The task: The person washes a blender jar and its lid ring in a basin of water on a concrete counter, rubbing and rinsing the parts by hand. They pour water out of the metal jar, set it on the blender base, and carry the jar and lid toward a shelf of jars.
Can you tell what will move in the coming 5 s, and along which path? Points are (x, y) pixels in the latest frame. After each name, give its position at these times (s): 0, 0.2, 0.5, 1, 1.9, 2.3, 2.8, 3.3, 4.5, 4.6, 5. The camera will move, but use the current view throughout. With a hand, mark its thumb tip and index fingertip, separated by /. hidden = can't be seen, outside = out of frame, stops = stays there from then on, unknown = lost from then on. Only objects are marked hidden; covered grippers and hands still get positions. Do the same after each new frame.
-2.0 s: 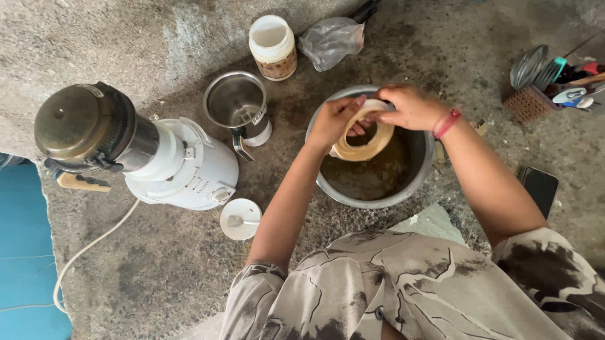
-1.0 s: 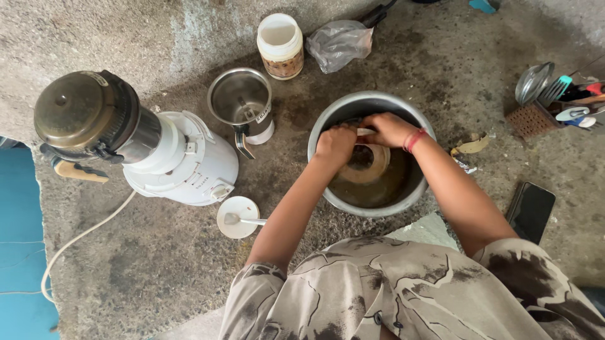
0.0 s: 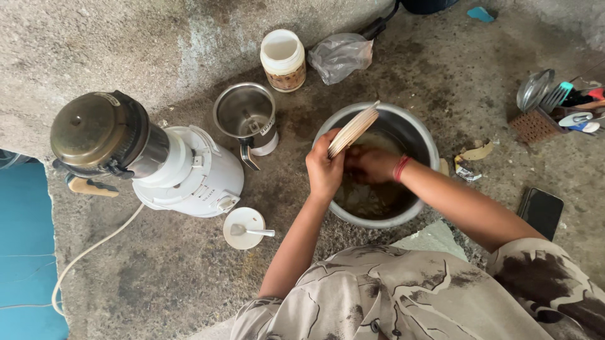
beige blender lid ring: (354, 130) (351, 131) (352, 131) (349, 124) (357, 127) (364, 128) (367, 140) (362, 133) stops
left hand: (342, 146)/(339, 132) (342, 146)/(337, 131) (343, 143)/(338, 130) (344, 139)/(334, 124) (369, 146)/(355, 113) (377, 149)/(363, 111) (384, 159)/(378, 117) (378, 152)/(361, 113) stops
right hand: (357, 177)/(342, 162) (364, 181)/(347, 170) (368, 179)/(365, 171) (375, 130)/(371, 121) (376, 133)/(377, 113) (375, 132)/(380, 113) (379, 126)/(381, 113) (381, 127)/(385, 117) (382, 138)/(379, 132) stops

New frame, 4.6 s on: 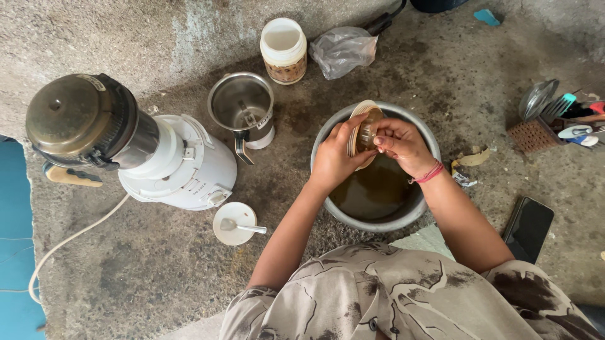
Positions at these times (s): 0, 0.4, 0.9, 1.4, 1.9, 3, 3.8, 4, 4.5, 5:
beige blender lid ring: (362, 134) (363, 132) (363, 131) (362, 133) (362, 133) (363, 136) (362, 148) (362, 147) (361, 145) (362, 138)
left hand: (376, 153)/(361, 114) (376, 153)/(363, 114) (374, 153)/(362, 115) (375, 154)/(362, 115) (373, 153)/(362, 115) (368, 149)/(359, 109) (356, 133)/(362, 121) (356, 134)/(360, 119) (362, 134)/(360, 118) (367, 137)/(361, 115)
right hand: (380, 140)/(372, 131) (381, 139)/(373, 132) (379, 139)/(372, 133) (379, 140)/(375, 133) (377, 141)/(371, 133) (388, 132)/(383, 132) (406, 118)/(407, 117) (394, 122)/(393, 121) (378, 134)/(375, 126) (386, 129)/(386, 124)

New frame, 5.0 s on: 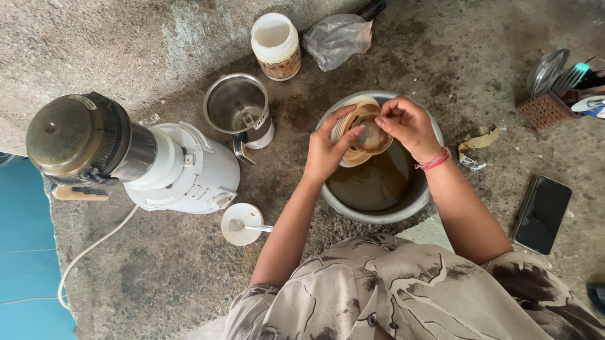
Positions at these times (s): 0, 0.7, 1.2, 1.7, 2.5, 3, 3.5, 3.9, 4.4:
beige blender lid ring: (357, 132) (352, 124) (352, 123) (351, 119) (363, 130) (360, 127) (360, 126) (359, 126) (355, 135)
left hand: (362, 131)/(354, 108) (345, 137)/(354, 118) (348, 135)/(354, 118) (347, 136)/(355, 116) (375, 156)/(365, 107) (376, 153)/(364, 109) stops
right hand: (382, 121)/(382, 115) (358, 148)/(376, 126) (362, 143)/(374, 130) (366, 141)/(375, 121) (379, 118)/(380, 110) (379, 120)/(379, 109) (378, 120)/(374, 110) (375, 122)/(370, 113) (377, 116)/(373, 107)

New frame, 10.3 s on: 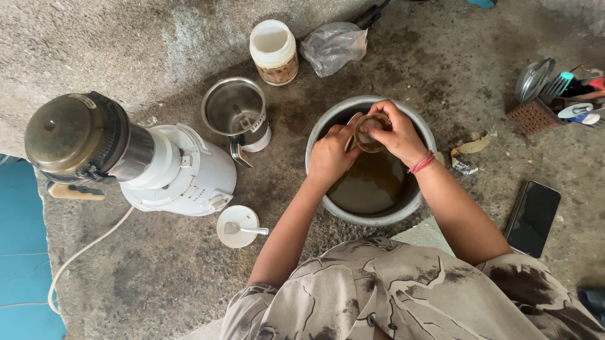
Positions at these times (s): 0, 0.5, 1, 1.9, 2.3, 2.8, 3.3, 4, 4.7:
beige blender lid ring: (354, 134) (355, 159) (359, 185) (357, 162) (363, 137) (362, 137) (347, 134) stops
small translucent lid cap: (372, 132) (369, 141) (369, 139) (371, 135) (384, 126) (373, 125) (359, 129) (353, 135) (350, 138)
left hand: (359, 149)/(359, 112) (352, 157)/(350, 129) (342, 172)/(345, 164) (351, 147)/(350, 127) (349, 139)/(360, 126) (345, 140)/(353, 128) (342, 117)/(338, 91) (322, 112)/(341, 92) (322, 118)/(338, 94)
right hand: (365, 130)/(370, 115) (370, 136)/(370, 126) (359, 169)/(356, 162) (368, 131)/(373, 121) (390, 119)/(396, 110) (375, 126)/(371, 108) (361, 152)/(365, 117) (353, 156)/(352, 123) (358, 157)/(345, 133)

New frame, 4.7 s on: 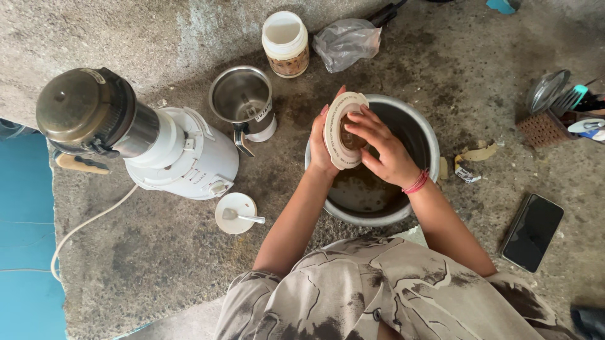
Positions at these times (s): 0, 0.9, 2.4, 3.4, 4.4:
beige blender lid ring: (346, 130) (351, 130) (360, 108) (426, 97) hidden
small translucent lid cap: (353, 132) (362, 132) hidden (426, 96) hidden
steel blender jar with handle: (243, 104) (243, 104) (243, 104) (243, 104) (345, 29)
left hand: (326, 109)/(345, 87) (342, 114)/(351, 89) (346, 117)/(349, 103) (374, 120)/(385, 116) (343, 115)/(355, 112)
right hand: (358, 151)/(348, 126) (355, 145)/(364, 113) (375, 127)/(372, 105) (429, 42)/(429, 34) (352, 89)/(369, 68)

